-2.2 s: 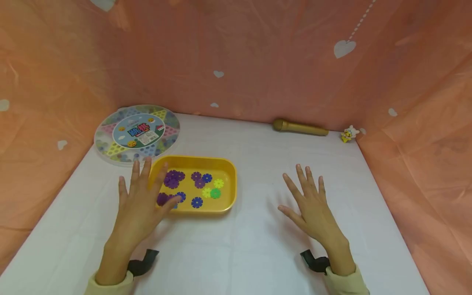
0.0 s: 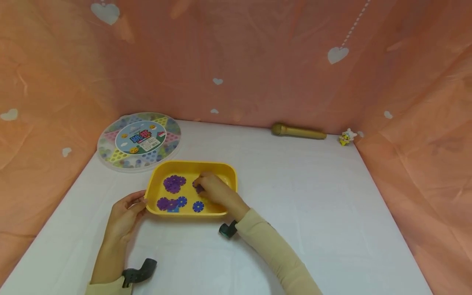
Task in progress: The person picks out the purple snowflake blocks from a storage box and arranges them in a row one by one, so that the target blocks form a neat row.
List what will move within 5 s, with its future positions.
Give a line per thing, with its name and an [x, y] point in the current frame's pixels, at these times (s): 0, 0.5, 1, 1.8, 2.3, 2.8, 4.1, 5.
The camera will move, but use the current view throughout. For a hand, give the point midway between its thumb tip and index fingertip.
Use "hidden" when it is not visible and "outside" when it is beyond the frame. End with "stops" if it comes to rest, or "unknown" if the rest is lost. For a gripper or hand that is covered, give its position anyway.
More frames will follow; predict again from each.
purple snowflake block: [199, 188] [199, 188] [246, 169] [250, 180] [250, 180] hidden [250, 180] [250, 180]
purple snowflake block: [195, 184] [195, 184] [195, 184] [195, 184] [195, 184] [195, 184] [196, 186] [228, 167]
right hand: [192, 190] [192, 191] [239, 170] [244, 181] [245, 180] [231, 171] [190, 187] [222, 168]

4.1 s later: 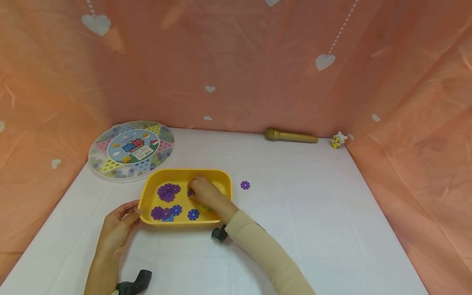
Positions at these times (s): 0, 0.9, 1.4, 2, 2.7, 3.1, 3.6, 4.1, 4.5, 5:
purple snowflake block: [191, 193] [222, 173] [260, 179] [257, 184] stops
purple snowflake block: [167, 214] [167, 214] [167, 214] [167, 214] [167, 214] [167, 214] [167, 214] [167, 211] [166, 208] [209, 178]
right hand: [185, 194] [217, 174] [255, 179] [252, 185] [248, 177] [205, 180] [164, 204] [160, 215] [160, 212] [204, 180]

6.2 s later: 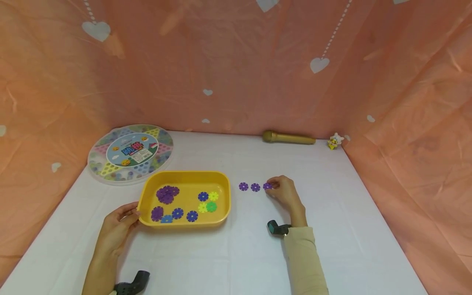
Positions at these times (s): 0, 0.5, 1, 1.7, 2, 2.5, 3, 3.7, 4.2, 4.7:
purple snowflake block: [158, 212] [158, 212] [158, 212] [158, 212] [157, 213] [158, 204] [210, 171] [280, 183] [279, 186] [278, 188]
right hand: [265, 187] [250, 174] [186, 180] [151, 209] [149, 218] [153, 206] [208, 171] [277, 184] [277, 188] [269, 177]

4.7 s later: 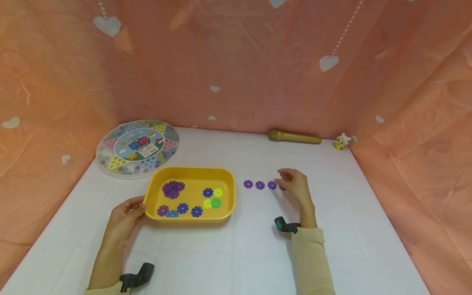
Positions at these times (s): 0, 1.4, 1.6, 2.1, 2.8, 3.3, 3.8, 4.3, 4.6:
purple snowflake block: [163, 211] [163, 211] [163, 211] [162, 213] [168, 197] [224, 173] [287, 175] [295, 184] [294, 186]
right hand: [274, 176] [158, 209] [157, 213] [156, 214] [161, 201] [219, 174] [282, 175] [291, 186] [289, 187]

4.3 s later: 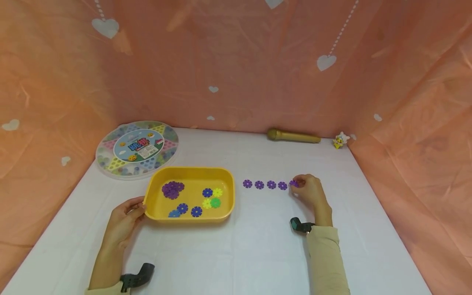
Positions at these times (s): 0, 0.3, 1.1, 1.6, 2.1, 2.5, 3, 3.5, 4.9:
purple snowflake block: [179, 187] [179, 187] [179, 187] [179, 187] [179, 187] [178, 185] [178, 188] [179, 178] [304, 184]
right hand: [290, 185] [288, 186] [246, 169] [191, 171] [169, 181] [172, 185] [173, 190] [173, 180] [300, 184]

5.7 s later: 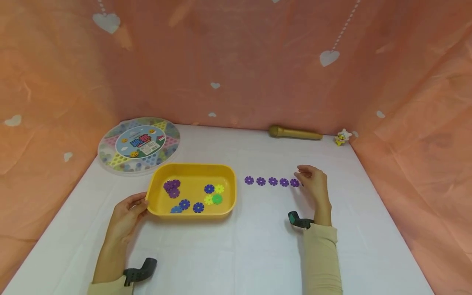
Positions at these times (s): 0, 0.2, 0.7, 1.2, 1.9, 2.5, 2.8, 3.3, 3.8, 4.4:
purple snowflake block: [170, 188] [170, 188] [170, 188] [170, 188] [169, 188] [167, 194] [167, 193] [183, 174] [264, 164] [319, 183]
right hand: [294, 171] [274, 160] [213, 160] [171, 170] [164, 188] [162, 198] [160, 196] [179, 175] [260, 163] [316, 182]

